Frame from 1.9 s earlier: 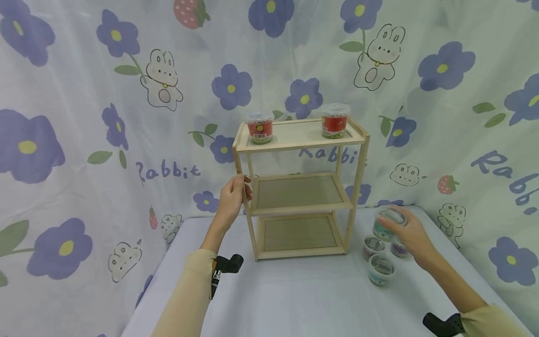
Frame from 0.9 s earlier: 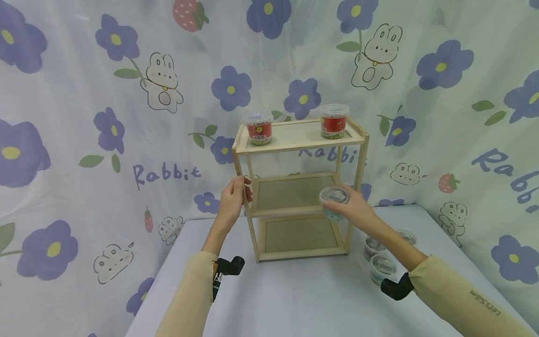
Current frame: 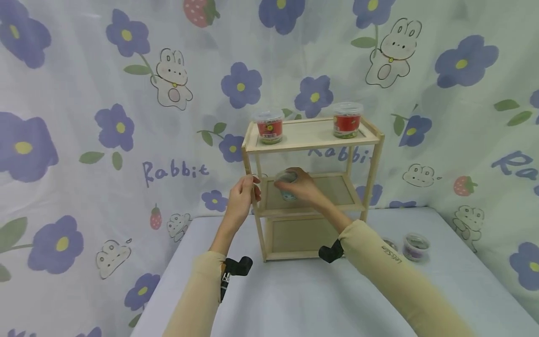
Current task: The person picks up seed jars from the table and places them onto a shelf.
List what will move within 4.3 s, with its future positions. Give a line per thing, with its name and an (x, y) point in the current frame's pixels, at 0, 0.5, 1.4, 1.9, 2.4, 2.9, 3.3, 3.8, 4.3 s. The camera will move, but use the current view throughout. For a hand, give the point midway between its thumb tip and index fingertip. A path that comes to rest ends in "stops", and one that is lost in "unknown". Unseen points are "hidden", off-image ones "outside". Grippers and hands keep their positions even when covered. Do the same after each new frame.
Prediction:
seed jar with green label: (287, 185) (277, 188) stops
right hand: (273, 176) (264, 179) (261, 181) (265, 179) (272, 180) (291, 185) (311, 194) (367, 220) (405, 253)

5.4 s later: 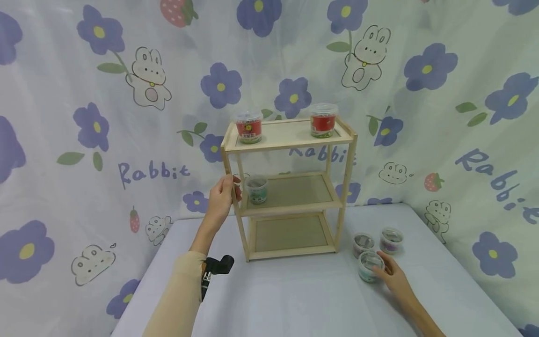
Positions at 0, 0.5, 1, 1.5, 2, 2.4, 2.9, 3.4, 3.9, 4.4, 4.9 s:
seed jar with green label: (370, 267) (370, 266) (369, 266) (372, 266) (372, 267) (372, 267) (361, 261) (349, 238) (337, 221) (323, 207) (318, 194)
right hand: (369, 261) (362, 261) (359, 263) (363, 262) (362, 263) (361, 262) (350, 257) (336, 232) (325, 216) (310, 203) (307, 187)

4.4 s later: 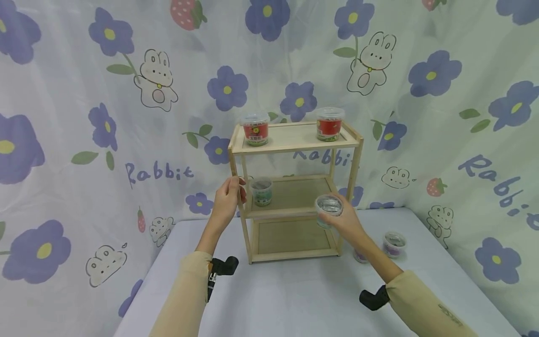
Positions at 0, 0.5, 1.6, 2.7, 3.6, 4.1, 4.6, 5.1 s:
seed jar with green label: (328, 210) (323, 197) (317, 184) stops
right hand: (315, 205) (313, 190) (308, 176) (307, 177) (309, 177) (313, 168) (314, 168) (330, 190)

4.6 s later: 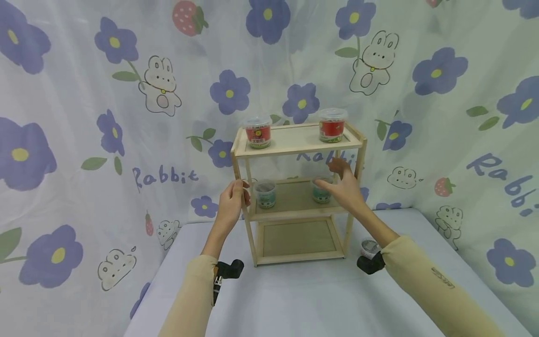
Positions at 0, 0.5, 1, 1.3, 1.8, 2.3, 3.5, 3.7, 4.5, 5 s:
seed jar with purple label: (369, 250) (369, 250) (369, 250) (369, 250) (369, 250) (372, 251) (371, 249) (372, 250) (373, 252) (358, 260)
right hand: (317, 169) (333, 191) (369, 203) (373, 220) (376, 238) (371, 245) (362, 243) (362, 243) (363, 246) (348, 254)

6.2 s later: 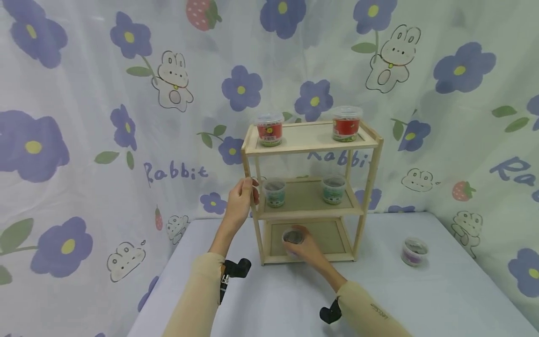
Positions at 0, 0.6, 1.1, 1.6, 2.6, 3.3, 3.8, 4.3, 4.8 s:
seed jar with purple label: (293, 242) (283, 234) (280, 238) stops
right hand: (280, 235) (271, 229) (268, 232) (269, 232) (285, 238) (313, 259) (356, 255) (406, 253) (434, 244)

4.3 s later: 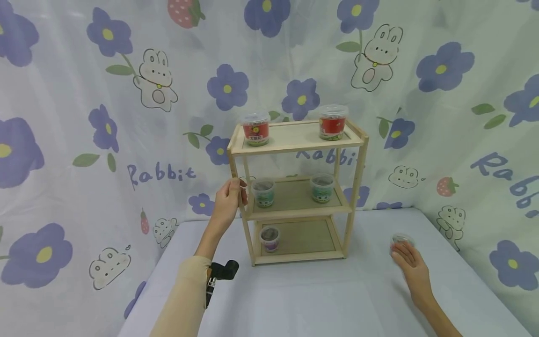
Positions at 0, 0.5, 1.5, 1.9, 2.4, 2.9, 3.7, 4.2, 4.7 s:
seed jar with purple label: (402, 245) (402, 245) (402, 245) (402, 245) (413, 244) (412, 245) (414, 249) (409, 255) (386, 263)
right hand: (394, 249) (420, 239) (425, 238) (421, 238) (410, 237) (407, 240) (410, 244) (404, 249) (378, 256)

